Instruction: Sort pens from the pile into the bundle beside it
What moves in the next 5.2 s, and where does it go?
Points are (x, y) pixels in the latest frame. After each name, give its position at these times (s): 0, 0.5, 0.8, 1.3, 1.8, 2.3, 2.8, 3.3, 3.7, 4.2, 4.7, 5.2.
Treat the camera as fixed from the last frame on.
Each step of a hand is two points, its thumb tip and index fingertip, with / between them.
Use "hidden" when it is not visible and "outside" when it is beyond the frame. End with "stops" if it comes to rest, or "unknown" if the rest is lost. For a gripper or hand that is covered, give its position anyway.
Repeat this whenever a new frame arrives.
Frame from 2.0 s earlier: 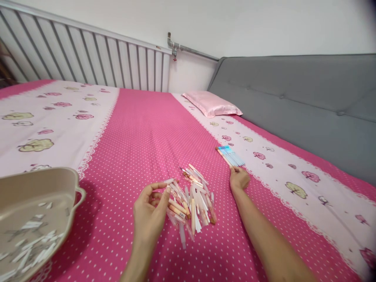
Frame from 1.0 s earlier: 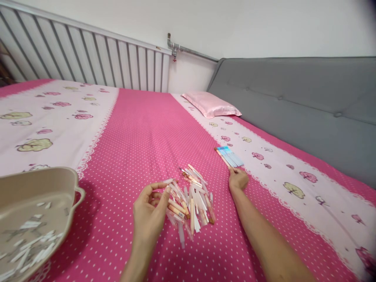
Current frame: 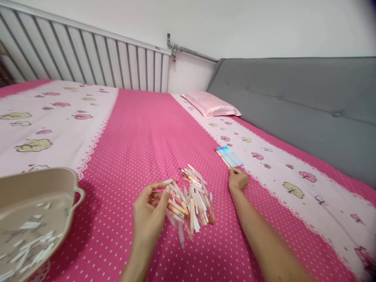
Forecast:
left hand: (172, 186)/(168, 187) (172, 187)/(167, 186) (171, 187)/(167, 187) (165, 189)/(155, 181) (175, 197)/(157, 184) (177, 199)/(163, 184) (176, 201)/(163, 184) (177, 201)/(165, 184) (177, 200)/(165, 184) (177, 200)/(164, 185) (176, 201)/(164, 185) (161, 188)/(155, 182)
right hand: (231, 168)/(232, 168) (231, 167)/(232, 169) (230, 167)/(234, 169) (236, 167)/(234, 170) (204, 167)/(201, 165) (188, 181)/(185, 170) (182, 187)/(176, 175) (183, 183)/(182, 174) (193, 178)/(189, 171) (198, 177)/(191, 173) (200, 176)/(197, 173) (198, 179)/(195, 176)

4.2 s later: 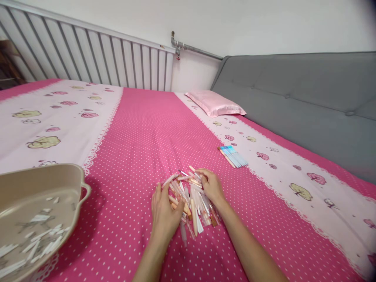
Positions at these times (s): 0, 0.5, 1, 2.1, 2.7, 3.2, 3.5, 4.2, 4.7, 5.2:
white pen refill: hidden hidden hidden (187, 175) (187, 175) (187, 175) (187, 175) (187, 178) (195, 167) (195, 175)
left hand: (180, 198)/(168, 182) (180, 198)/(167, 182) (165, 186)/(159, 179) (178, 206)/(187, 209) (175, 206)/(181, 211) (177, 191)/(180, 188) (176, 187)/(178, 184) (170, 185)/(173, 183) (173, 185)/(175, 182) (175, 187)/(179, 184)
right hand: (202, 176)/(194, 171) (204, 174)/(200, 172) (202, 178)/(198, 174) (202, 180)/(195, 175) (201, 181)/(195, 180) (199, 183)/(191, 177) (199, 182)/(195, 179) (195, 183)/(194, 186) (202, 171)/(199, 171) (208, 173)/(202, 172)

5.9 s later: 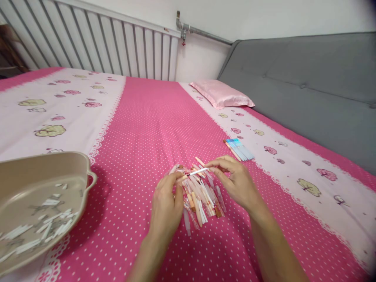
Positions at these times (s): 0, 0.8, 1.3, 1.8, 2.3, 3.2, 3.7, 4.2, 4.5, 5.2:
pale pink pen front barrel: (180, 179) (183, 182) (185, 181) (167, 173) (166, 173) (175, 176) (182, 178) (188, 182) stops
white pen refill: (197, 172) (199, 173) (191, 175) (167, 162) (167, 161) (178, 165) (188, 170) (195, 175) (197, 173) hidden
peach pen rear barrel with brown end: hidden hidden hidden (180, 201) (178, 200) (202, 166) (206, 162) (206, 162) (206, 161) (201, 164)
left hand: (180, 182)/(185, 175) (185, 183)/(191, 178) (186, 182)/(190, 177) (170, 173)/(170, 169) (171, 173)/(169, 169) (179, 176)/(179, 172) (186, 180)/(187, 173) (190, 184)/(194, 175) stops
right hand: (212, 167)/(205, 166) (212, 169)/(198, 160) (198, 178)/(188, 157) (186, 195)/(181, 191) (182, 204)/(179, 197) (196, 175)/(195, 171) (205, 163)/(205, 161) (204, 164)/(207, 151) (202, 164)/(208, 149) (198, 168)/(204, 150)

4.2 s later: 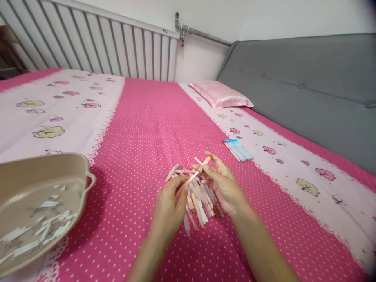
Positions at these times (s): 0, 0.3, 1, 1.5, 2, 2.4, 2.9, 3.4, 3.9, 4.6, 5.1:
peach pen rear barrel with brown end: (205, 163) (205, 162) (200, 165) (199, 166) stops
left hand: (189, 185)/(193, 176) (189, 185)/(193, 178) (190, 184)/(193, 177) (190, 184)/(193, 176) (190, 184)/(192, 177) (192, 184)/(192, 177) (191, 185)/(194, 178) (192, 184)/(195, 178) (192, 184)/(196, 178) (194, 188)/(190, 183) (196, 186)/(202, 181)
right hand: (203, 165)/(206, 152) (201, 165)/(207, 150) (197, 169)/(202, 151) (196, 171)/(201, 151) (195, 173)/(194, 160) (193, 174)/(193, 168) (194, 174)/(194, 160) (193, 175)/(195, 161) (196, 176)/(194, 157) (191, 180)/(192, 166) (194, 180)/(191, 165)

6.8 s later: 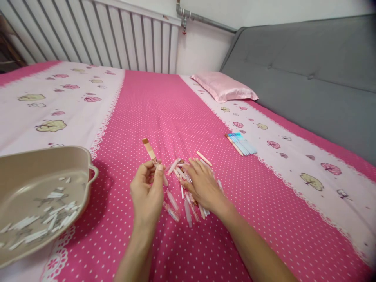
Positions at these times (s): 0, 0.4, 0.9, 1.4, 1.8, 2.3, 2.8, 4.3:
pale pink pen front barrel: (158, 167) (160, 167) (161, 166) (162, 167) (163, 168) (170, 169) (176, 171) (185, 179)
peach pen rear barrel with brown end: (150, 150) (152, 150) (154, 150) (156, 149) (157, 151) (167, 153) (174, 154) (197, 170)
small brown pen cap: hidden hidden hidden hidden hidden (187, 168) (184, 170) (209, 160)
left hand: (162, 165)/(160, 162) (164, 166)/(163, 163) (166, 167)/(164, 164) (168, 166)/(167, 164) (169, 167)/(168, 165) (177, 170)/(175, 165) (183, 172)/(180, 165) (189, 179)/(189, 177)
right hand: (183, 181)/(182, 166) (188, 175)/(182, 170) (190, 177)/(179, 168) (185, 178)/(180, 179) (183, 179)/(179, 178) (188, 169)/(185, 165) (184, 175)/(180, 169) (211, 164)/(205, 162)

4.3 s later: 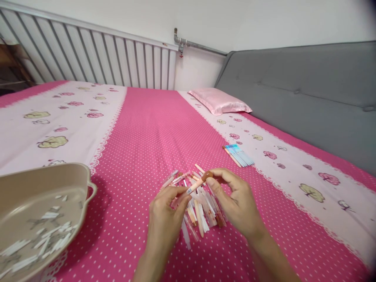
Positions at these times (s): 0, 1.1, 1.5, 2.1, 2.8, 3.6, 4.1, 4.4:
pale pink pen front barrel: (185, 194) (177, 191) (178, 191) (179, 192) (175, 198) (177, 192) (177, 186) (177, 181)
peach pen rear barrel with brown end: (196, 185) (164, 170) (163, 170) (162, 170) (155, 185) (152, 176) (146, 178) (149, 175)
small brown pen cap: (207, 175) (156, 159) (155, 159) (154, 161) (148, 164) (141, 168) (131, 174) (135, 171)
left hand: (189, 194)/(189, 192) (176, 184)/(176, 177) (178, 185)/(176, 178) (177, 183)/(177, 178) (147, 177)/(145, 172) (167, 180)/(167, 178) (164, 179)/(162, 176) (170, 180)/(166, 176)
right hand: (209, 180)/(204, 177) (179, 202)/(179, 200) (180, 201)/(180, 201) (180, 201)/(181, 198) (180, 205)/(181, 206) (181, 202)/(180, 195) (185, 190)/(184, 188) (189, 184)/(188, 182)

